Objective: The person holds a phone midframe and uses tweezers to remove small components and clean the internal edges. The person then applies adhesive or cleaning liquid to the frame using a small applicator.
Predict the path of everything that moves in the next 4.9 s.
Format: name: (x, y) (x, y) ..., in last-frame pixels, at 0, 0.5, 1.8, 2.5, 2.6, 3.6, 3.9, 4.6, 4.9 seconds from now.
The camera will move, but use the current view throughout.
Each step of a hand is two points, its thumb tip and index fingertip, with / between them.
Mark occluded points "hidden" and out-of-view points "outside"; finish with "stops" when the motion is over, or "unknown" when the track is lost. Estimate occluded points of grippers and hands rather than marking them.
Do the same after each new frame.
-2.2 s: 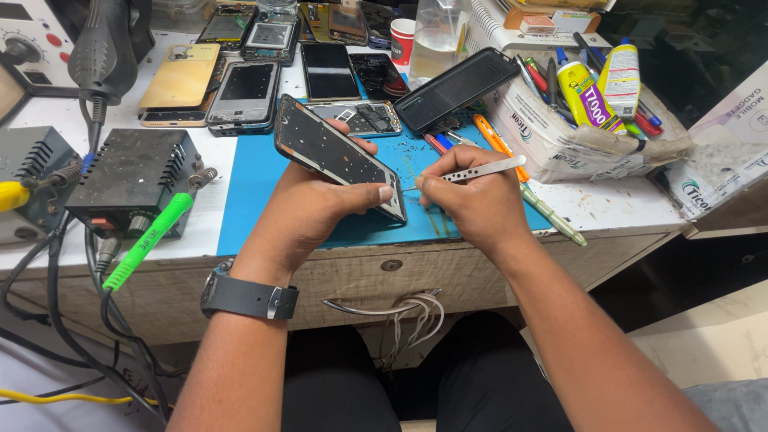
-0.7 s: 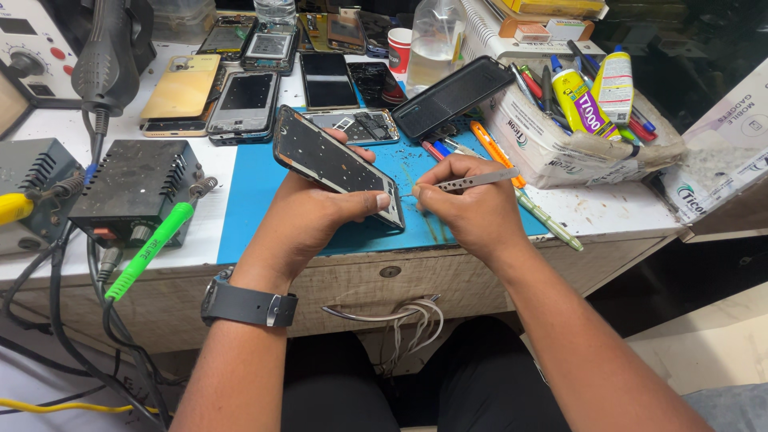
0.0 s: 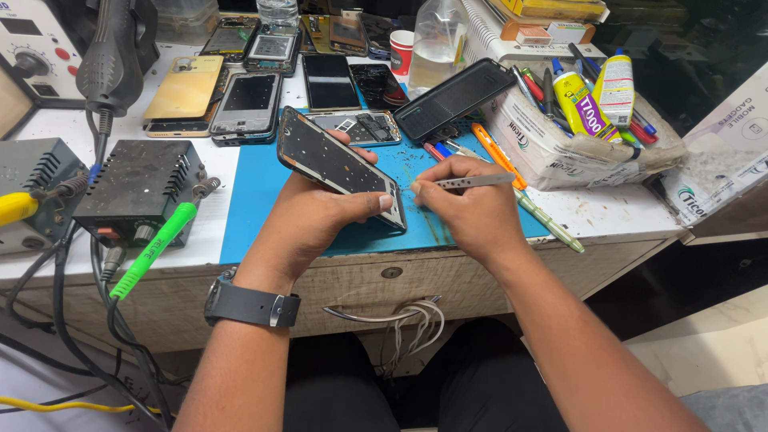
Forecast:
perforated metal tweezers: (460, 182) (456, 183) (461, 181) (473, 174) (468, 180) (459, 183) (461, 185) (465, 176) (469, 172)
right hand: (419, 186)/(421, 187) (416, 187)/(421, 189) (422, 179)/(426, 181) (435, 170)/(438, 160) (433, 179)/(432, 175) (431, 186)/(427, 183) (431, 188)/(428, 182) (436, 171)/(432, 167) (445, 163)/(432, 154)

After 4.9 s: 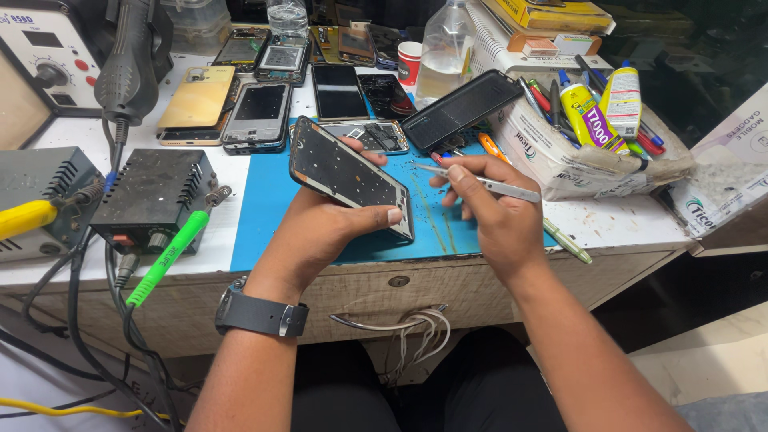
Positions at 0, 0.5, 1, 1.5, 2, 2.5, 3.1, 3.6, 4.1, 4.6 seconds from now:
perforated metal tweezers: (479, 182) (452, 188) (453, 184) (457, 183) (474, 175) (486, 192) (476, 194) (480, 193) (475, 192) (483, 192)
left hand: (394, 216)/(363, 145) (400, 231)/(386, 149) (400, 227)/(384, 150) (401, 233)/(390, 152) (401, 226)/(378, 147) (396, 215)/(368, 147) (398, 213)/(366, 153) stops
right hand: (455, 173)/(442, 164) (429, 195)/(415, 166) (430, 189)/(417, 163) (432, 186)/(418, 160) (455, 175)/(441, 158) (444, 194)/(452, 195) (437, 197)/(442, 202) (438, 194)/(445, 200) (436, 194)/(442, 198) (441, 191)/(445, 194)

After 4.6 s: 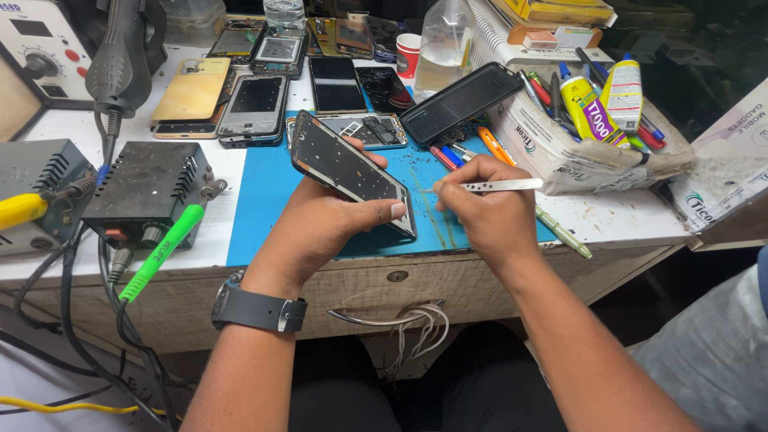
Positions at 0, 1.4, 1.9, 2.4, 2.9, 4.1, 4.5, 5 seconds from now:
perforated metal tweezers: (482, 187) (470, 190) (473, 190) (478, 186) (468, 189) (475, 186) (486, 187) (463, 182)
left hand: (395, 208)/(364, 148) (395, 209)/(363, 148) (395, 208)/(363, 147) (396, 207)/(364, 147) (396, 208)/(365, 148) (379, 207)/(366, 151) (366, 182)/(370, 173) (367, 190)/(375, 148)
right hand: (440, 186)/(444, 190) (434, 193)/(439, 195) (436, 193)/(439, 195) (439, 184)/(442, 187) (431, 190)/(439, 191) (436, 185)/(438, 185) (442, 186)/(439, 184) (430, 183)/(420, 160)

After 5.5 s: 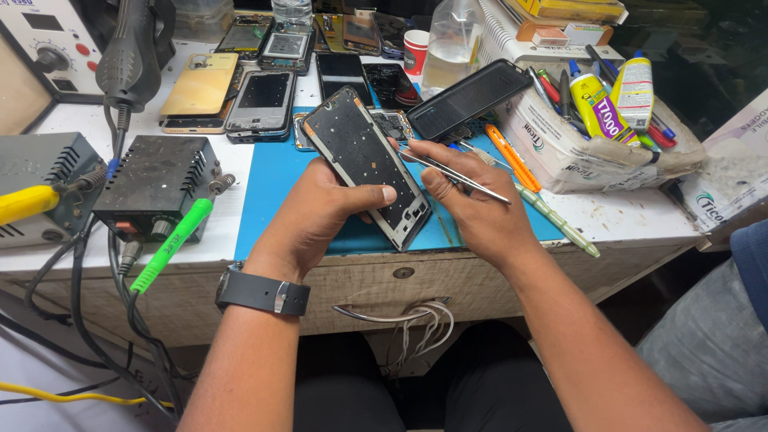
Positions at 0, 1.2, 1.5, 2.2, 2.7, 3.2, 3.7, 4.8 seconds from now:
black and silver phone midframe: (365, 166) (352, 167) stops
perforated metal tweezers: (454, 175) (483, 195) (482, 195) (493, 190) (484, 190) (492, 189) (483, 191) (481, 192)
left hand: (392, 194)/(395, 160) (374, 184)/(385, 160) (375, 184)/(387, 159) (369, 182)/(385, 163) stops
right hand: (421, 177)/(413, 144) (441, 205)/(448, 204) (440, 203)/(447, 204) (447, 193)/(453, 196) (443, 197)/(446, 202) (446, 195)/(449, 198) (443, 198)/(445, 200) (438, 197)/(443, 200)

